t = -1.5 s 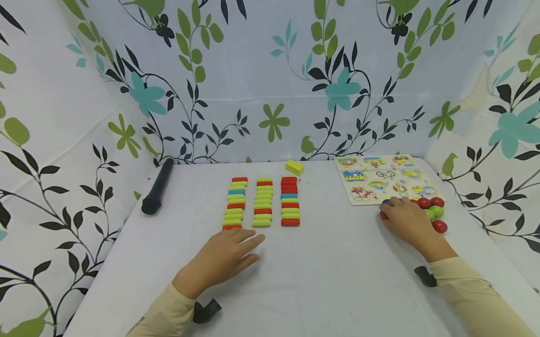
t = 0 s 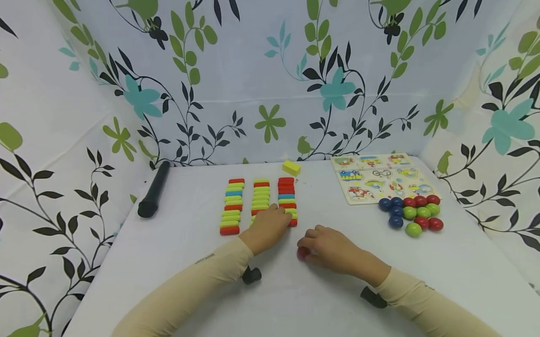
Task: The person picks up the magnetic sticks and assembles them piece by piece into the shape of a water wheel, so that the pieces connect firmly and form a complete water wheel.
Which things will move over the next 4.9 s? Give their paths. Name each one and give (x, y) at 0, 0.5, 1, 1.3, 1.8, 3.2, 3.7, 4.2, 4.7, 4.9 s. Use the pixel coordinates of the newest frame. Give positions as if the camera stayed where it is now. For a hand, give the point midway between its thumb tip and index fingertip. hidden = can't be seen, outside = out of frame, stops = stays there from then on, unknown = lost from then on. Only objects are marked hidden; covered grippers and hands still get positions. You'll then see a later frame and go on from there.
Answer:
red magnetic stick: (292, 223) (293, 222) (288, 236) (291, 246) (293, 246) (291, 247) stops
lime green magnetic stick: (294, 216) (294, 216) (294, 216) (294, 216) (294, 216) (286, 219) (291, 222) (296, 233) (296, 234) (293, 236)
left hand: (282, 227) (285, 224) (280, 236) (283, 246) (285, 245) (281, 247) (281, 246) (281, 245) (282, 250) (282, 251)
right hand: (298, 255) (298, 254) (300, 252) (300, 252) (300, 251) (284, 221) (288, 227) (291, 233) (291, 233) (307, 223)

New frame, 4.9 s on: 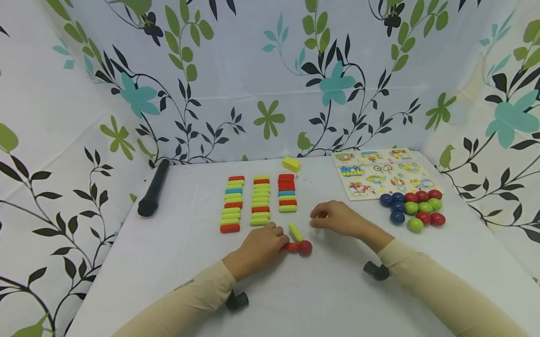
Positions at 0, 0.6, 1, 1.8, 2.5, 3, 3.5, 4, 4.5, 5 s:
red magnetic stick: (291, 247) (292, 249) (290, 251) (289, 252) (289, 251) (285, 254) (288, 260) (293, 262) stops
lime green magnetic stick: (296, 232) (296, 232) (296, 232) (296, 232) (296, 232) (290, 240) (289, 245) stops
lime green magnetic stick: (288, 209) (288, 209) (288, 209) (287, 214) (301, 229) (300, 230) (296, 231) stops
red magnetic stick: (288, 202) (288, 202) (288, 202) (288, 202) (288, 202) (288, 202) (288, 202) (285, 205) (291, 212) (311, 232)
right hand: (307, 220) (358, 200) (287, 209) (288, 220) (298, 233) (298, 234) (297, 214) (283, 208) (291, 215) (309, 234)

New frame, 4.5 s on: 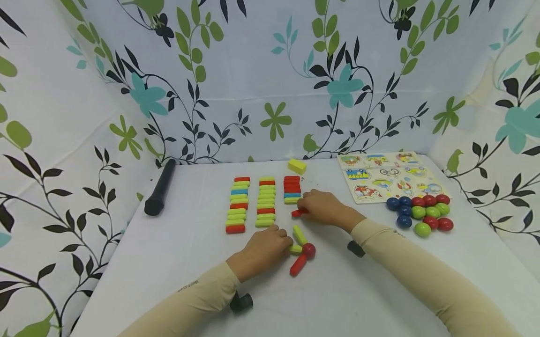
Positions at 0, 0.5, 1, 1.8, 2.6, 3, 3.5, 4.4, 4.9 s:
red magnetic stick: (298, 265) (298, 265) (298, 265) (302, 262) (302, 264) (301, 264) (309, 267) (317, 266) (318, 264)
lime green magnetic stick: (295, 249) (297, 249) (296, 248) (294, 250) (295, 251) (292, 252) (293, 258) (299, 262) (301, 264)
lime green magnetic stick: (300, 234) (300, 234) (300, 234) (295, 238) (294, 239) (298, 242) (298, 245) stops
red magnetic stick: (298, 213) (318, 234) (316, 236) (313, 235) (312, 234) (313, 235) (307, 233) (304, 233) (302, 233)
lime green magnetic stick: (291, 200) (291, 200) (291, 200) (288, 201) (289, 201) (291, 203) (316, 208) (320, 238) (317, 236)
right hand: (297, 217) (315, 236) (312, 237) (289, 205) (289, 204) (292, 206) (313, 211) (317, 239) (314, 237)

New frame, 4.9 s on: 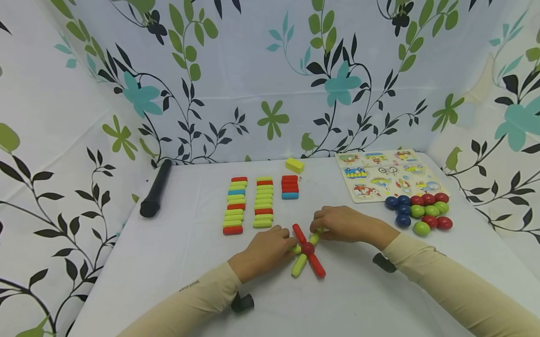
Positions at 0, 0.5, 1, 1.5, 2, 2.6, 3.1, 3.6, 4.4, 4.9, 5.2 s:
light blue magnetic stick: (290, 196) (290, 196) (287, 196) (290, 198) (330, 226) (323, 245) stops
dark blue magnetic ball: (391, 203) (391, 203) (391, 203) (391, 203) (391, 203) (391, 203) (390, 203) (389, 202) (322, 214) (317, 220) (318, 220)
right hand: (312, 238) (294, 201) (287, 200) (291, 203) (327, 229) (321, 248) (365, 203) (381, 203) (315, 212) (311, 218) (344, 200)

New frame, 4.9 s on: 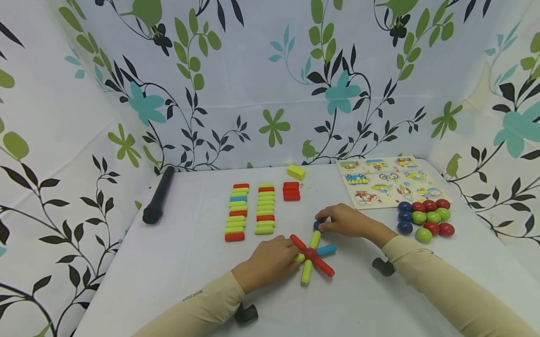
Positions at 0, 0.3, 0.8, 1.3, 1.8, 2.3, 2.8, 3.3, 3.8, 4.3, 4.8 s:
dark blue magnetic ball: (319, 226) (319, 226) (325, 228) (330, 231) (334, 235) stops
dark blue magnetic ball: (405, 227) (405, 226) (405, 223) (372, 219) (311, 218) (303, 221) stops
red magnetic stick: (291, 198) (291, 198) (291, 198) (291, 198) (291, 198) (291, 198) (291, 198) (290, 197) (289, 198) (296, 202) (317, 220)
right hand: (313, 224) (345, 206) (393, 226) (363, 219) (305, 215) (295, 220) (295, 224) (292, 199) (289, 202) (297, 207) (314, 223)

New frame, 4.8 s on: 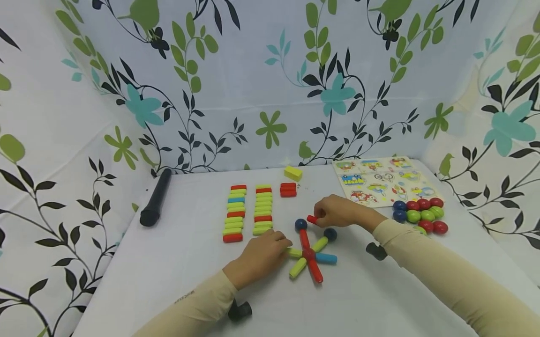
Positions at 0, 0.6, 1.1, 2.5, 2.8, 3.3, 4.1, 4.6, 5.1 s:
red magnetic stick: (316, 271) (316, 271) (316, 271) (298, 266) (295, 263) stops
lime green magnetic stick: (298, 268) (298, 268) (298, 268) (295, 252) (295, 248) stops
lime green magnetic stick: (294, 253) (295, 252) (295, 252) (300, 240) (302, 237) (303, 238) stops
red magnetic stick: (304, 240) (304, 240) (304, 240) (320, 244) (321, 245) stops
lime green magnetic stick: (320, 244) (320, 244) (320, 244) (326, 260) (325, 263) stops
light blue magnetic stick: (327, 258) (327, 258) (327, 258) (317, 271) (314, 271) stops
dark blue magnetic ball: (330, 234) (330, 234) (330, 234) (343, 266) (341, 272) (341, 275) stops
dark blue magnetic ball: (300, 225) (300, 225) (300, 225) (330, 233) (335, 237) (336, 239) stops
red magnetic stick: (314, 220) (314, 229) (315, 229) (336, 248) (338, 254) (338, 256) stops
dark blue magnetic ball: (399, 215) (399, 215) (399, 215) (399, 215) (397, 215) (325, 211) (303, 224) (305, 223) (309, 225)
left hand: (286, 252) (285, 252) (288, 252) (284, 253) (285, 250) (290, 265) stops
right hand: (311, 223) (312, 231) (313, 231) (390, 216) (387, 216) (320, 211) (296, 215) (299, 226) (300, 209)

